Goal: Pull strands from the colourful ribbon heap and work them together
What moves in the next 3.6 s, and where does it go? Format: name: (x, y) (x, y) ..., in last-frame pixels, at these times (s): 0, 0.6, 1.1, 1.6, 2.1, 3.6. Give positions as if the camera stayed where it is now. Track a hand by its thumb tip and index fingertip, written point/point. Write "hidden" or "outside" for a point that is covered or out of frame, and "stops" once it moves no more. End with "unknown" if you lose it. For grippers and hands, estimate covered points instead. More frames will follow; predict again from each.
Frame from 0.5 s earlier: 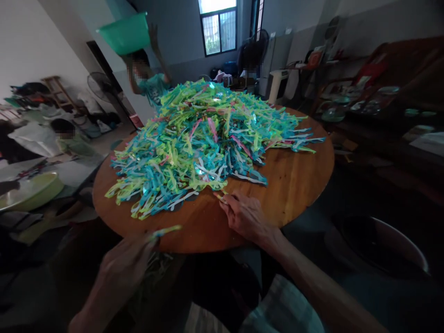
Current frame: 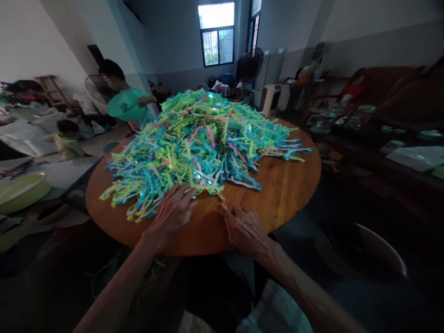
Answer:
lime green plastic strip: hidden (199, 208) (213, 212) (216, 220) (212, 224) (219, 226)
small yellow-pink stick: (223, 204) (227, 219) (225, 211) (230, 212) (231, 216) (227, 223)
left hand: (190, 202)/(195, 192) (207, 198)/(197, 208) (201, 218)/(208, 204) (214, 217)/(217, 211) (210, 224)/(205, 228) (217, 226)/(216, 232)
right hand: (230, 219)/(221, 207) (233, 225)/(228, 221) (230, 217)/(224, 215) (234, 219)/(226, 214) (232, 223)/(226, 220) (232, 229)/(223, 224)

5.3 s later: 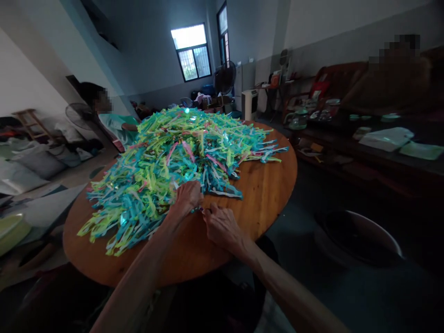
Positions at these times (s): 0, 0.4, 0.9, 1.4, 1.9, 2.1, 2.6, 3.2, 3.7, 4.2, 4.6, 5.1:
small yellow-pink stick: (203, 210) (204, 213) (213, 216) (215, 221) (214, 226) (213, 228) (211, 234) (224, 240) (180, 275) hidden hidden hidden
blue and white plastic strip: hidden (200, 195) (200, 231) (204, 225) (206, 229) (207, 230) (206, 235) (209, 241) (161, 281) hidden hidden hidden
blue and white plastic strip: hidden hidden hidden hidden hidden hidden (187, 218) (187, 218) (187, 218) (172, 241) (179, 243) (168, 241)
right hand: (207, 219)/(205, 217) (210, 222)/(206, 218) (218, 222)/(215, 220) (215, 226)/(210, 227) (215, 232)/(208, 229) (215, 231)/(209, 229) (213, 238)/(210, 242) (213, 225)/(213, 237) (192, 249)/(186, 245) (194, 254)/(184, 258) (184, 220)/(181, 219) (166, 212)/(164, 212)

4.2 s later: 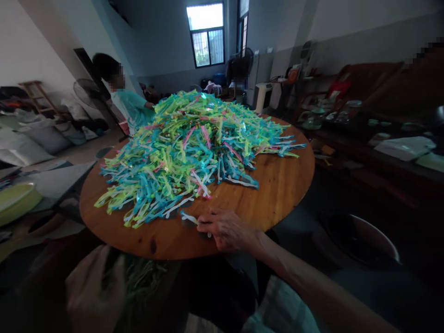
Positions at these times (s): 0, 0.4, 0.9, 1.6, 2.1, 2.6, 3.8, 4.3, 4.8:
blue and white plastic strip: (191, 218) (198, 220) (185, 218) (187, 220) (195, 215) (205, 217) (207, 221) hidden hidden
small yellow-pink stick: hidden hidden hidden (204, 206) (209, 212) (214, 213) (215, 218) hidden hidden
left hand: (127, 266)/(115, 248) (200, 236)/(205, 222) (182, 236)/(187, 222) (185, 234)/(187, 219) (189, 221)/(193, 220) (198, 224)/(201, 228) (202, 223)/(202, 229) unknown
right hand: (210, 233)/(199, 235) (200, 201)/(197, 200) (181, 192)/(178, 192) (213, 207)/(217, 210) (213, 218)/(210, 215) (214, 217)/(208, 219) (218, 223)/(210, 227) (243, 184)/(242, 174) (246, 193)/(238, 188)

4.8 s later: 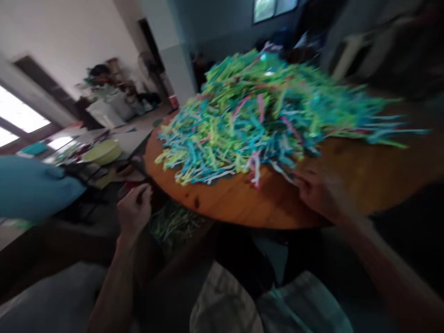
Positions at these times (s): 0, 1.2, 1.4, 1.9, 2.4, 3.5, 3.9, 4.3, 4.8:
blue and white plastic strip: (281, 171) (260, 184) (260, 183) (263, 191) (267, 194) (271, 199) (272, 201) (274, 201) (257, 208)
small yellow-pink stick: hidden hidden hidden hidden (296, 180) (290, 196) (290, 198) (290, 201) (269, 209)
left hand: (146, 189)/(148, 186) (254, 181)/(252, 185) (265, 178)/(256, 179) (260, 198)/(259, 192) (268, 199)/(264, 194) (272, 201)/(280, 199) (272, 203)/(281, 201) (271, 202)/(278, 202) (250, 207)/(250, 214)
right hand: (296, 180)/(287, 172) (276, 165)/(274, 166) (277, 164)/(276, 165) (276, 164)/(276, 163) (298, 182)/(298, 185) (291, 200)/(279, 196) (290, 201)/(280, 196) (291, 205)/(281, 200) (272, 212)/(262, 213)

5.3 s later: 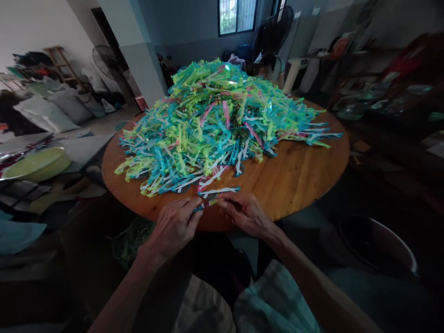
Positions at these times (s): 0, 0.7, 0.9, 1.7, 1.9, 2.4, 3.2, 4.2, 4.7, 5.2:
blue and white plastic strip: (199, 207) (211, 210) hidden hidden hidden hidden hidden hidden hidden hidden
small yellow-pink stick: (212, 202) (219, 209) hidden hidden hidden hidden hidden hidden hidden hidden
blue and white plastic strip: (219, 191) (219, 191) (219, 191) (221, 190) (226, 189) (226, 194) (240, 191) (205, 198) hidden hidden
small yellow-pink stick: hidden hidden hidden hidden hidden (279, 173) (254, 189) (222, 194) hidden hidden
left hand: (201, 211)/(204, 208) (207, 213)/(206, 220) unknown
right hand: (220, 205)/(216, 208) (224, 213)/(226, 222) (226, 198)/(223, 190) unknown

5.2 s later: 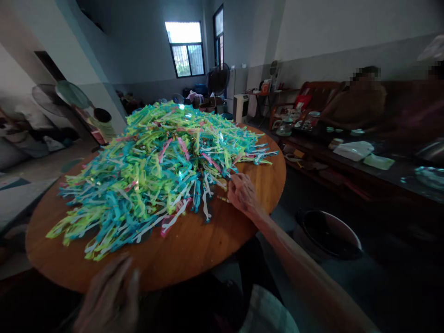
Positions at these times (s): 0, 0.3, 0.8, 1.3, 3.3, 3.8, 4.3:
blue and white plastic strip: (206, 202) (206, 202) (205, 226) (207, 216) (143, 305) hidden hidden
small yellow-pink stick: (223, 198) (220, 205) (226, 207) (223, 219) (186, 254) hidden hidden
blue and white plastic strip: hidden hidden hidden hidden (207, 192) (207, 192) (205, 203)
left hand: (130, 282)/(134, 262) (203, 227)/(203, 218) (192, 242)/(193, 243) (204, 225)/(201, 221) (173, 282)/(174, 296) unknown
right hand: (232, 184)/(227, 185) (228, 204)/(227, 202) (235, 217)/(226, 212) (227, 220)/(226, 219) (172, 269)/(177, 278) (214, 200)/(213, 195) (213, 203)/(216, 211)

